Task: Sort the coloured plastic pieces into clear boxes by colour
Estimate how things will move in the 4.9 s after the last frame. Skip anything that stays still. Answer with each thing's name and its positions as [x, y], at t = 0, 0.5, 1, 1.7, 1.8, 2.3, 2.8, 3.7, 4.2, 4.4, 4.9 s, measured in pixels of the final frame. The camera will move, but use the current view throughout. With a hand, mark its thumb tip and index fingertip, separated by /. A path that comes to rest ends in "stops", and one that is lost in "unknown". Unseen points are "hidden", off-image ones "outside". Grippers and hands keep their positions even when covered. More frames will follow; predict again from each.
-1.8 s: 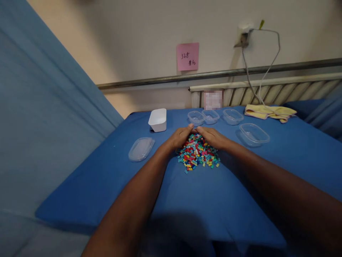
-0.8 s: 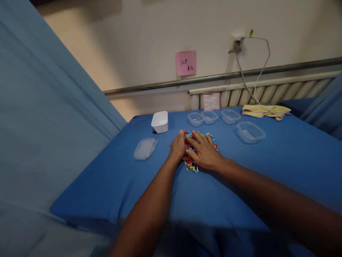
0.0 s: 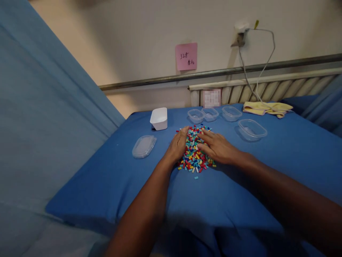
pile of small coloured plastic pieces: [195, 151] [199, 143] [196, 146] [198, 149] [199, 150] [200, 145] [202, 146] [198, 142] [199, 144] stops
large clear plastic box: [252, 130] [252, 130] [252, 130] [252, 130] [252, 130] [252, 130] [254, 129] [243, 132] stops
left hand: [185, 130]/[190, 129] [202, 148]/[196, 138] [192, 120]/[191, 128] [212, 129]/[211, 131] [216, 130]/[216, 131] [204, 152]/[204, 138] [207, 155]/[199, 136] [210, 157]/[205, 138] [194, 139]/[189, 132] [188, 133]/[189, 131] [193, 133]/[196, 131]
right hand: [198, 146]/[196, 136] [204, 146]/[196, 139] [218, 128]/[211, 129] [217, 127]/[211, 126] [219, 127]/[214, 124] [203, 140]/[198, 133] [233, 128]/[232, 120] [211, 154]/[210, 139] [210, 149]/[210, 136] [205, 146]/[204, 135] [208, 141]/[205, 135]

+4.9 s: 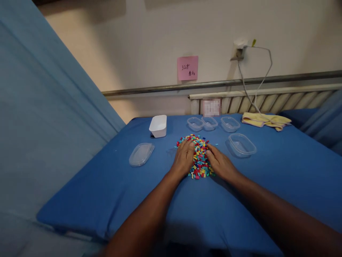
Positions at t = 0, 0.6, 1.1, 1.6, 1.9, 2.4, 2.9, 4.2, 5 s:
left hand: [192, 143]/[195, 141] [204, 173]/[202, 149] [198, 157]/[198, 146] [193, 152]/[194, 143] [191, 152]/[191, 142] [193, 158]/[193, 146] [190, 161]/[189, 147] [240, 196]/[218, 199] [191, 143]/[196, 168]
right hand: [207, 152]/[204, 145] [214, 144]/[210, 153] [198, 153]/[195, 144] [194, 151]/[191, 144] [199, 156]/[195, 147] [193, 159]/[195, 145] [191, 184]/[189, 156] [211, 150]/[219, 168] [221, 141]/[221, 165]

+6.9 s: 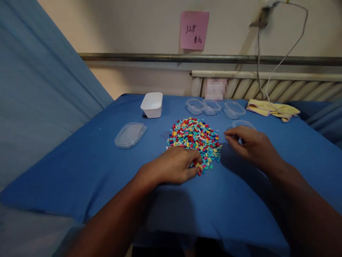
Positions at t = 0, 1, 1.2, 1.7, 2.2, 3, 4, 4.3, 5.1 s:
small red plastic piece: hidden [217, 140] [247, 125] [241, 131] [241, 131] [241, 131] [241, 131] hidden hidden
left hand: [196, 170]/[199, 168] [188, 132]/[182, 143] [189, 133]/[183, 143] [194, 142]/[193, 145] [190, 157]/[194, 158] [190, 159]/[189, 161] [198, 148]/[198, 146] [199, 145]/[200, 145] [199, 145]/[198, 144]
right hand: [227, 139]/[222, 137] [218, 144]/[217, 145] [246, 125]/[246, 122] [197, 162]/[196, 164] [204, 154]/[201, 157] [194, 160]/[194, 159] [199, 150]/[198, 148] [198, 147]/[199, 146] [198, 147]/[197, 145]

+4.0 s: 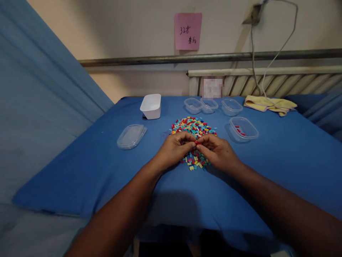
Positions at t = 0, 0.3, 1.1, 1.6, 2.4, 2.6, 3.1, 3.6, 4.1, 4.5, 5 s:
small red plastic piece: [196, 143] [197, 141] [197, 141] [246, 121] hidden hidden hidden hidden hidden hidden hidden
small red plastic piece: hidden hidden hidden [218, 165] hidden hidden hidden hidden hidden [203, 163] [202, 152]
left hand: [197, 145]/[197, 143] [197, 142]/[199, 142] [198, 142]/[197, 141] [200, 150]/[202, 153] [193, 161]/[196, 164] [192, 160]/[194, 163] [192, 162]/[193, 163] [190, 153]/[195, 153] [189, 151]/[191, 153] [180, 162]/[183, 165] [183, 163]/[186, 165]
right hand: [197, 147]/[197, 145] [197, 144]/[197, 144] [197, 144]/[196, 143] [244, 125]/[241, 120] [219, 168]/[215, 171] [220, 170]/[213, 173] [205, 162]/[202, 162] [202, 164]/[200, 164] [207, 167]/[202, 168] [208, 166]/[202, 167] [201, 157]/[201, 153]

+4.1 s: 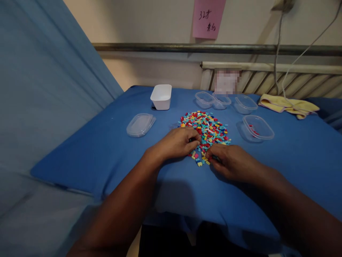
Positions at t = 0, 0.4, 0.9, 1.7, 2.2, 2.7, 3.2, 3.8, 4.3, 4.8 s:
small red plastic piece: hidden [211, 157] [211, 146] [211, 143] [239, 128] [261, 116] hidden hidden hidden hidden
left hand: [198, 144]/[199, 146] [187, 154]/[189, 157] [190, 156]/[192, 158] [207, 144]/[208, 144] [212, 143]/[220, 140] [210, 138]/[210, 140] [256, 218]/[234, 198] [242, 233]/[231, 227] [247, 234]/[242, 229] [249, 233]/[241, 230]
right hand: [214, 162]/[208, 162] [215, 161]/[209, 161] [210, 151]/[209, 147] [208, 147]/[207, 144] [211, 142]/[209, 136] [260, 118]/[258, 114] [245, 125]/[239, 122] [213, 148]/[209, 148] [207, 146]/[206, 150] [209, 148]/[205, 151]

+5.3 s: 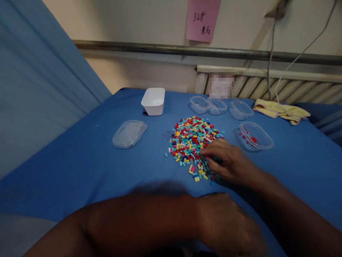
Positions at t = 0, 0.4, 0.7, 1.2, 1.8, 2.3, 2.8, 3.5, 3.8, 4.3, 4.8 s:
left hand: outside/[246, 255] outside/[240, 250] outside/[240, 248] outside/[241, 248] outside/[246, 254] outside/[245, 252] outside outside/[247, 245] [258, 213]/[239, 207] [269, 250]/[244, 230] [268, 248]/[246, 229]
right hand: [207, 159]/[200, 156] [255, 131]/[253, 129] [252, 133]/[249, 129] [221, 161]/[211, 161] [211, 169]/[208, 173] [208, 170]/[204, 175] [208, 170]/[205, 174] [238, 141]/[234, 139] [254, 133]/[250, 130] [226, 155]/[218, 153] [216, 158]/[204, 153]

